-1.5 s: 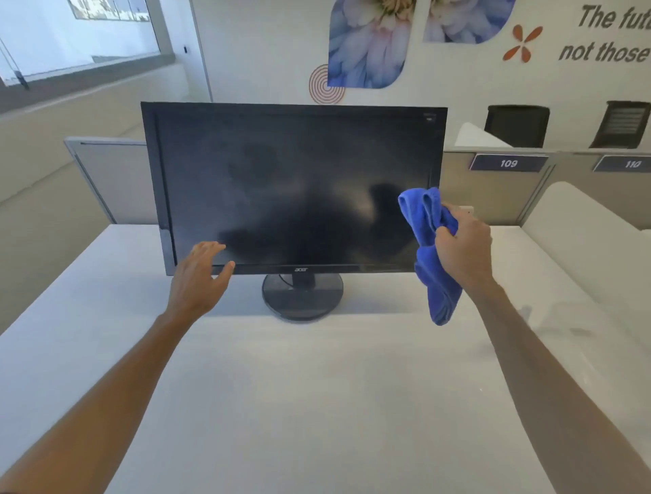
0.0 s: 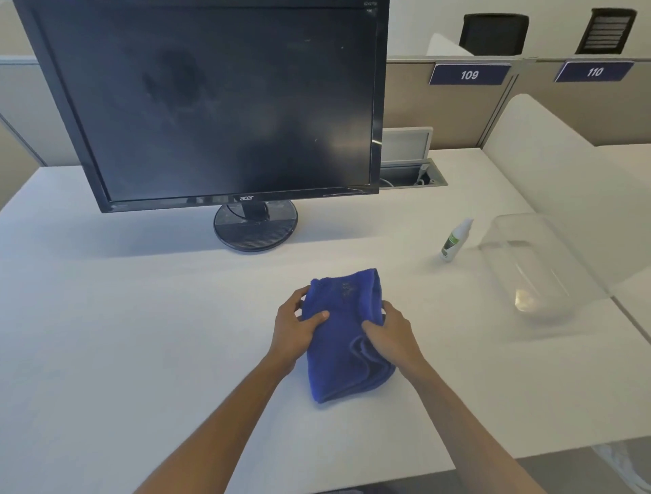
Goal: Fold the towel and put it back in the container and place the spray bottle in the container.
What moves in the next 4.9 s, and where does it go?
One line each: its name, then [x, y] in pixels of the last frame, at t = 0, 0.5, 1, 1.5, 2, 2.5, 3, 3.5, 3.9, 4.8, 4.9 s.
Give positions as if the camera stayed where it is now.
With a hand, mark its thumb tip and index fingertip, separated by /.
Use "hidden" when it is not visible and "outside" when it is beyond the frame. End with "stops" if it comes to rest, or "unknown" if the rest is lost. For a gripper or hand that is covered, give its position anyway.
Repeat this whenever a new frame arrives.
blue towel: [346, 334] [350, 336] [328, 321] [329, 335] [355, 321] [484, 288] [558, 248] [545, 257] [523, 260] [545, 259] [545, 259]
left hand: [326, 313]/[317, 288] [316, 319]/[315, 280] [336, 291]/[324, 303] [314, 301]/[300, 300] [339, 286]/[337, 289] [462, 258]/[437, 234] [526, 225]/[527, 205] [501, 238]/[513, 231] [461, 295]/[466, 285] [383, 299]/[372, 274] [383, 299]/[372, 274]
right hand: [369, 325]/[369, 315] [374, 338]/[374, 316] [340, 378]/[332, 341] [346, 327]/[358, 307] [368, 312]/[374, 306] [495, 277]/[508, 260] [565, 247]/[554, 238] [539, 270]/[527, 261] [504, 260]/[498, 241] [461, 217]/[464, 211] [458, 220]/[461, 216]

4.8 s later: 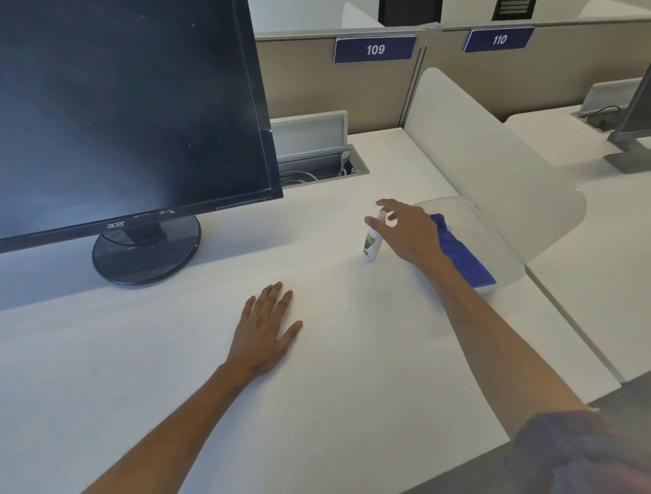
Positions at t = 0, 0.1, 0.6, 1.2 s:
small white spray bottle: [373, 239] [374, 238] [446, 191] [457, 213]
right hand: [371, 216]/[376, 208] [370, 219]/[374, 213] [453, 171]/[469, 165] [464, 202]/[468, 199]

